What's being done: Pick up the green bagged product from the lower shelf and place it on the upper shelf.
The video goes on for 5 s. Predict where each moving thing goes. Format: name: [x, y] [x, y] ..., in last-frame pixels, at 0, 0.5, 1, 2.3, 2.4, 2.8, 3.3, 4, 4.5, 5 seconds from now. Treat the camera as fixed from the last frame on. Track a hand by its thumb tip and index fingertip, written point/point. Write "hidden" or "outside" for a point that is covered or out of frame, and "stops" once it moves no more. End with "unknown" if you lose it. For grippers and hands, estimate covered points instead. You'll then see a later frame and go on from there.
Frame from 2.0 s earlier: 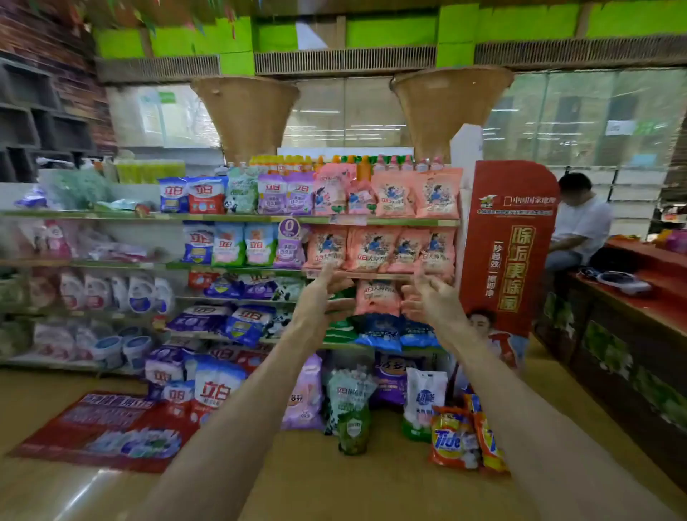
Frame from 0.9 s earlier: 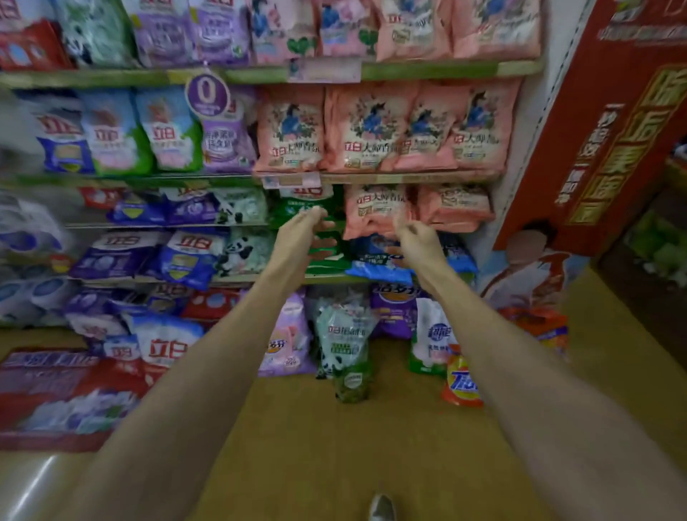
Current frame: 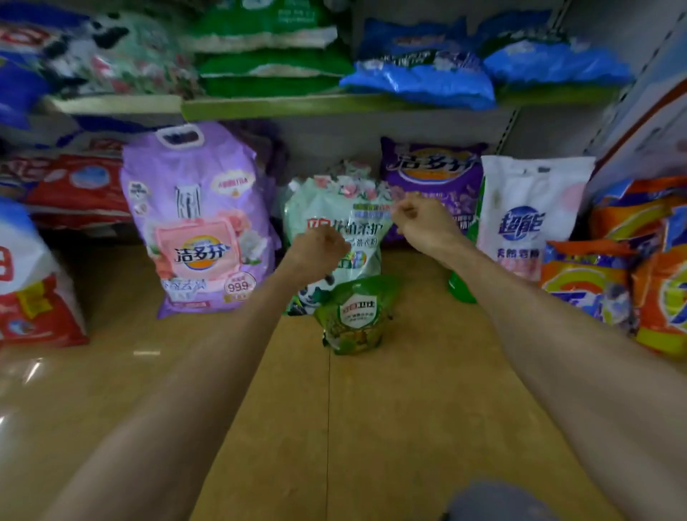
green detergent pouch with deer print: [356, 316] [358, 314] [300, 117] hidden hidden hidden hidden hidden hidden hidden
left hand: [346, 246]/[339, 251] [346, 286]/[344, 289] outside/[262, 13] unknown
right hand: [392, 210]/[388, 217] [388, 222]/[383, 223] outside unknown

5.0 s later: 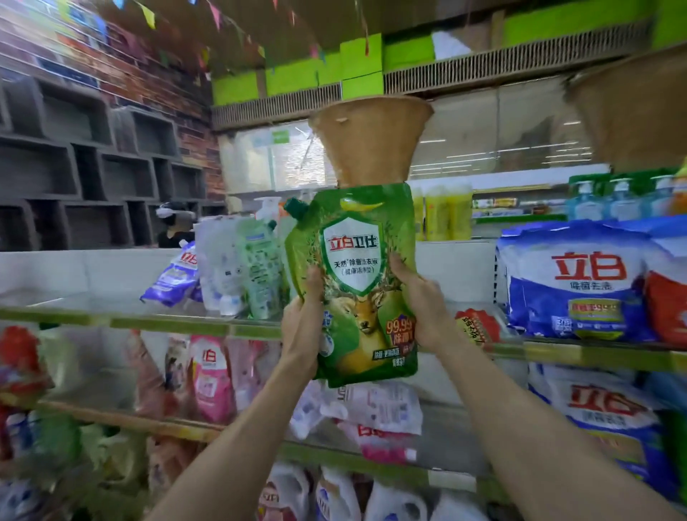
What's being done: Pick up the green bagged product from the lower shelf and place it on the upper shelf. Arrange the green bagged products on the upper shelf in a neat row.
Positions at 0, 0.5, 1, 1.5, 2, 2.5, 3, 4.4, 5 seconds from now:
green detergent pouch with deer print: [355, 285] [386, 250] [457, 242] [470, 259] [457, 259] [447, 252] stops
green detergent pouch with deer print: [369, 297] [369, 297] [369, 297] [369, 297] [369, 297] [369, 297] [369, 297] [405, 248] [422, 254]
left hand: [316, 264]/[334, 302] [361, 239]/[374, 259] [436, 223]/[440, 234] [461, 264]/[473, 273] [464, 260]/[465, 263] [374, 227]/[383, 230] [343, 285]/[334, 285] [379, 239]/[395, 257] [401, 254]/[398, 258]
right hand: [383, 256]/[377, 275] [394, 234]/[391, 235] [482, 212]/[491, 221] [482, 238]/[472, 248] [467, 217]/[473, 206] [385, 225]/[381, 226] [367, 292]/[370, 279] [428, 220]/[420, 229] [445, 226]/[438, 243]

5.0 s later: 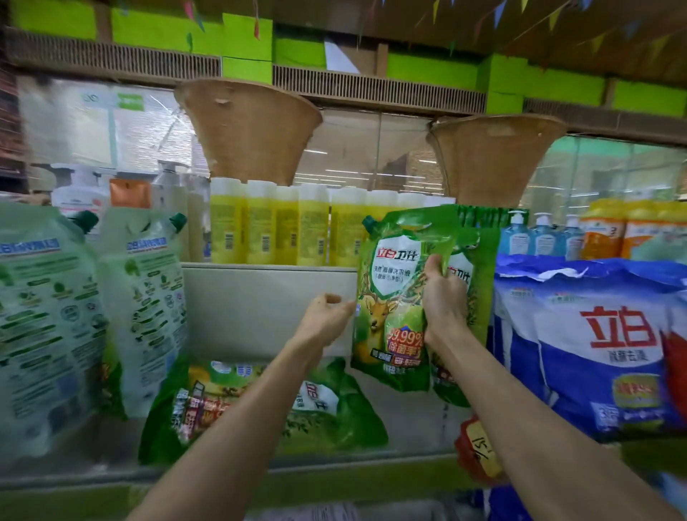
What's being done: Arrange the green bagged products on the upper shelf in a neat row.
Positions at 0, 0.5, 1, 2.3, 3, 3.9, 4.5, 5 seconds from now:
green detergent pouch with deer print: [401, 301] [411, 312] stops
green detergent pouch with deer print: [263, 410] [263, 410] [293, 407] [260, 315] [272, 314] [355, 315] [363, 311] [363, 311]
left hand: [355, 295]/[343, 298] [405, 303]/[394, 312] [313, 363]/[292, 369] [220, 259]/[231, 276] [236, 243]/[245, 258] [338, 308]/[357, 324] [273, 280]/[291, 294] [38, 225]/[63, 239]
right hand: [433, 254]/[428, 284] [417, 262]/[422, 252] [358, 274]/[352, 271] [329, 254]/[336, 254] [325, 265]/[322, 269] [375, 234]/[368, 250] [288, 215]/[291, 200] [68, 344]/[146, 286]

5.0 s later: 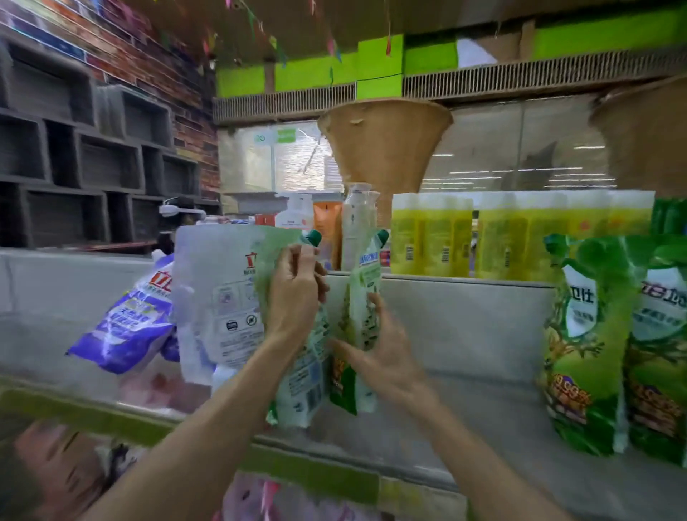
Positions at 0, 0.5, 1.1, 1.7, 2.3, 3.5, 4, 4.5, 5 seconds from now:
green detergent pouch with deer print: [360, 322] [392, 318] [439, 316] [522, 335] [517, 330] stops
green detergent pouch with deer print: [304, 338] [304, 338] [304, 338] [304, 338] [304, 338] [317, 331] [361, 327] [367, 315] [371, 316]
left hand: [306, 245]/[321, 256] [317, 244]/[326, 248] [388, 278]/[410, 308] [492, 323]/[530, 333] [436, 264]/[448, 261] [303, 293]/[310, 313] [341, 302]/[367, 327] [316, 298]/[336, 332] [330, 308]/[337, 340]
right hand: [324, 341]/[363, 295] [394, 315]/[396, 318] [475, 297]/[444, 323] [515, 305]/[507, 294] [522, 240]/[532, 242] [321, 285]/[318, 299] [389, 340]/[399, 315] [397, 354]/[397, 329] [405, 309]/[402, 319]

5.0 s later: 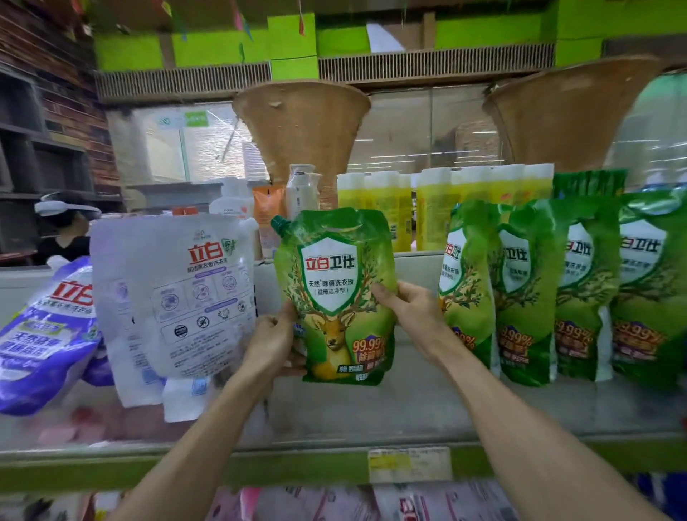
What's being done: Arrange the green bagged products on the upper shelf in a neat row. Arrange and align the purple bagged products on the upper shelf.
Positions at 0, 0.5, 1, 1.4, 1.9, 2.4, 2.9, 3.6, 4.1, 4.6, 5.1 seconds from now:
green detergent pouch with deer print: [337, 298] [400, 303] [408, 297] [398, 294] stops
purple and white detergent pouch: [196, 312] [196, 312] [196, 312] [196, 312] [185, 317] [212, 311] [273, 303] [333, 302] [335, 302] [323, 300] [323, 300]
purple and white detergent pouch: [116, 320] [116, 320] [116, 320] [116, 320] [116, 320] [116, 320] [116, 320] [116, 320] [116, 320] [116, 320] [134, 310]
left hand: [292, 295]/[302, 328] [373, 293]/[414, 306] [382, 285]/[388, 289] [211, 238]/[225, 224] [152, 322]/[161, 345] [209, 318]/[215, 340] [227, 334]/[226, 328] [320, 306]/[341, 312] [331, 298]/[341, 312] [51, 270]/[83, 280] [126, 326]/[129, 344]
right hand: [372, 285]/[368, 296] [421, 280]/[397, 288] [428, 257]/[419, 247] [298, 247]/[299, 251] [158, 310]/[209, 288] [205, 346]/[215, 318] [305, 296]/[299, 306] [345, 284]/[327, 288] [329, 268]/[350, 254] [222, 294]/[216, 286] [129, 330]/[181, 310]

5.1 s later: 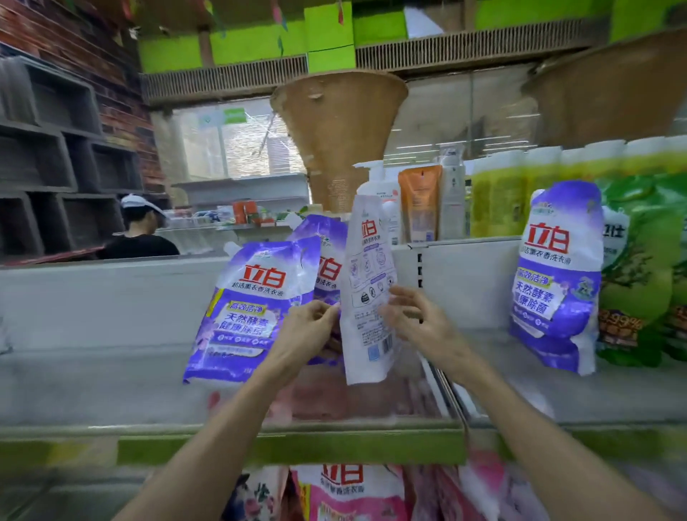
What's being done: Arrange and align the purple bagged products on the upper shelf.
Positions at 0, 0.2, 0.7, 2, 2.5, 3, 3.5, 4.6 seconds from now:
purple and white detergent pouch: [367, 288] [373, 288] [420, 281] [510, 275] [472, 274] stops
purple and white detergent pouch: [326, 269] [326, 269] [326, 269] [326, 269] [326, 269] [330, 287] [366, 280] [447, 283]
left hand: [338, 306]/[342, 324] [364, 311]/[366, 326] [350, 303]/[354, 307] [494, 298]/[499, 308] [329, 242]/[342, 240] [281, 279]/[293, 277] [345, 300]/[343, 296] [430, 279]/[433, 296]
right hand: [381, 307]/[385, 290] [373, 330]/[385, 286] [456, 278]/[438, 281] [528, 262]/[526, 253] [386, 253]/[389, 257] [332, 285]/[330, 297] [393, 255]/[388, 272] [462, 227]/[472, 228]

